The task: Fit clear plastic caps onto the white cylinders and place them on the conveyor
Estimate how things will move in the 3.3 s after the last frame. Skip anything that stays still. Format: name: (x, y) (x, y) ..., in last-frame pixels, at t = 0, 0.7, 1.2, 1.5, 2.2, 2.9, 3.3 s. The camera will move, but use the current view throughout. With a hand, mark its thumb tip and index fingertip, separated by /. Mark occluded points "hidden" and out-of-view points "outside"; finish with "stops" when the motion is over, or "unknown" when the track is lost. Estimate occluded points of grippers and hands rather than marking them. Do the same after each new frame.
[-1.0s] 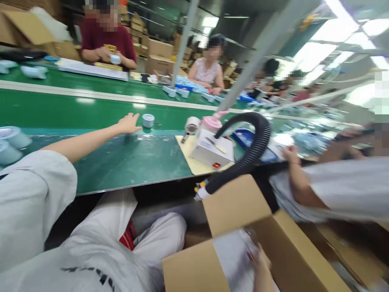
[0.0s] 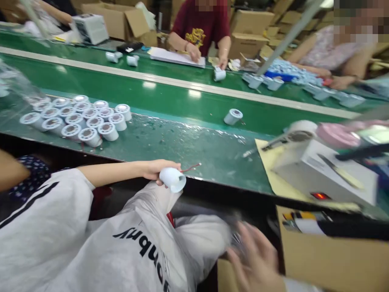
white cylinder with wires: (173, 179) (212, 214) (214, 218) (214, 225) (215, 229) stops
clear plastic cap: (237, 239) (222, 222) (223, 229) (224, 235) (222, 237) stops
left hand: (181, 165)/(179, 179) (201, 229)/(218, 211) (204, 234)/(223, 211) (203, 239)/(229, 223) (202, 242)/(229, 226) (199, 244)/(231, 231) (203, 242)/(228, 229)
right hand: (201, 206)/(204, 196) (224, 217)/(220, 227) (213, 236)/(217, 224) (215, 241)/(220, 227) (227, 241)/(223, 227) (234, 230)/(210, 229) (227, 227)/(204, 241)

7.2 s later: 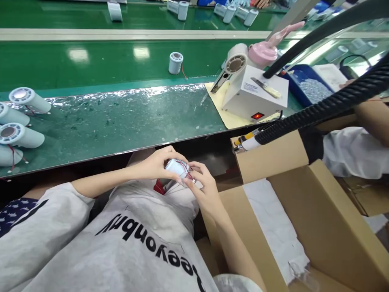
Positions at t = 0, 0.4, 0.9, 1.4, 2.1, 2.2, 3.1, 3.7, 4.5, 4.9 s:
white cylinder with wires: (177, 170) (183, 175) (183, 176) (183, 181) (183, 182) (183, 183) (201, 172) (228, 153) stops
clear plastic cap: (186, 174) (193, 178) (196, 182) (194, 185) (190, 185) (190, 186) (201, 175) (219, 155) stops
left hand: (183, 181)/(187, 165) (180, 190)/(194, 170) (180, 192)/(193, 165) (178, 197)/(197, 171) (177, 199)/(196, 174) (177, 199)/(196, 174) (192, 182)/(206, 158) (230, 156)/(230, 146) (231, 157)/(234, 150) (222, 159)/(229, 146)
right hand: (184, 177)/(184, 182) (198, 172)/(197, 186) (188, 191)/(191, 176) (188, 194)/(193, 176) (198, 183)/(192, 176) (198, 182)/(191, 178) (210, 162)/(192, 171) (223, 152)/(212, 153) (220, 155)/(212, 153) (226, 153)/(212, 152)

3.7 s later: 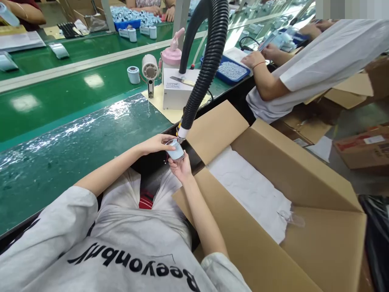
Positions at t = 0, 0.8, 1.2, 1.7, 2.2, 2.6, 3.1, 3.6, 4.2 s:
white cylinder with wires: (175, 149) (174, 149) (172, 151) (163, 182) (157, 189) (157, 195) stops
clear plastic cap: (176, 152) (175, 152) (174, 154) (168, 184) (160, 190) (160, 195) stops
left hand: (178, 151)/(181, 141) (178, 151)/(183, 143) (171, 157)/(177, 142) (154, 200)/(168, 172) (151, 202)/(161, 175) (146, 215)/(162, 178) (147, 216)/(161, 178) (146, 220)/(158, 182) (147, 217)/(154, 180)
right hand: (182, 147)/(171, 153) (180, 151)/(169, 153) (182, 147)/(168, 152) (174, 165)/(163, 187) (160, 207)/(159, 189) (161, 209)/(159, 187) (160, 211)/(155, 194) (158, 212)/(159, 184) (157, 211)/(160, 185)

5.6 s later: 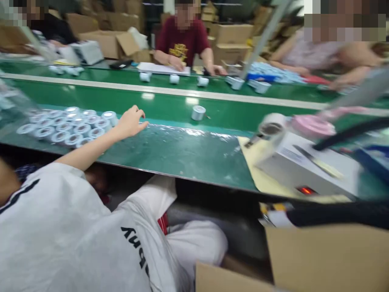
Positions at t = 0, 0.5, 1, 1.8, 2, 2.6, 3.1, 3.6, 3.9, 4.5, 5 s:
white cylinder with wires: hidden (109, 138) (149, 172) (177, 213) (180, 217) (181, 219) (215, 214) (250, 223) (227, 233) (205, 240) (201, 242)
clear plastic cap: hidden hidden hidden (192, 227) (193, 229) (196, 236) (220, 231) (243, 231) (230, 246) (213, 254) (207, 253)
left hand: (146, 122)/(142, 118) (113, 140)/(110, 134) (153, 171)/(153, 172) (177, 237)/(189, 217) (178, 238)/(195, 218) (175, 237)/(199, 215) (218, 217)/(224, 204) (252, 220)/(252, 209) (207, 237)/(235, 221) (187, 251)/(223, 237) (182, 252)/(218, 240)

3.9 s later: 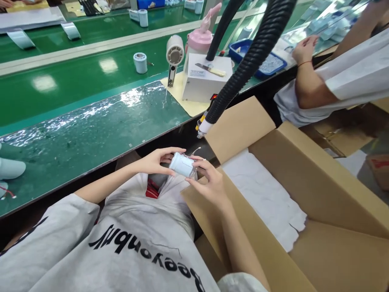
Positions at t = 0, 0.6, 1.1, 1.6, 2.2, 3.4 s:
white cylinder with wires: (182, 165) (173, 182) (171, 186) (172, 187) stops
clear plastic cap: (192, 170) (184, 185) (179, 188) (178, 189) stops
left hand: (176, 178)/(187, 152) (167, 200)/(183, 169) (164, 203)/(181, 174) (165, 204)/(181, 175) (167, 203)/(180, 178) (163, 205)/(179, 172)
right hand: (186, 178)/(190, 166) (179, 196)/(183, 177) (180, 192)/(182, 179) (184, 181)/(179, 184) (185, 174)/(170, 193) (176, 208)/(179, 173)

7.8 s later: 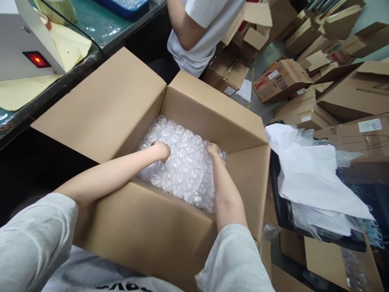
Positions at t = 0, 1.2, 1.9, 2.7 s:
bunch of clear plastic caps: (187, 152) (189, 145) stops
left hand: (167, 164)/(168, 157) (181, 146)/(181, 146) (179, 134)/(185, 137) (177, 140)/(179, 141)
right hand: (200, 140)/(203, 140) (203, 145)/(204, 148) unknown

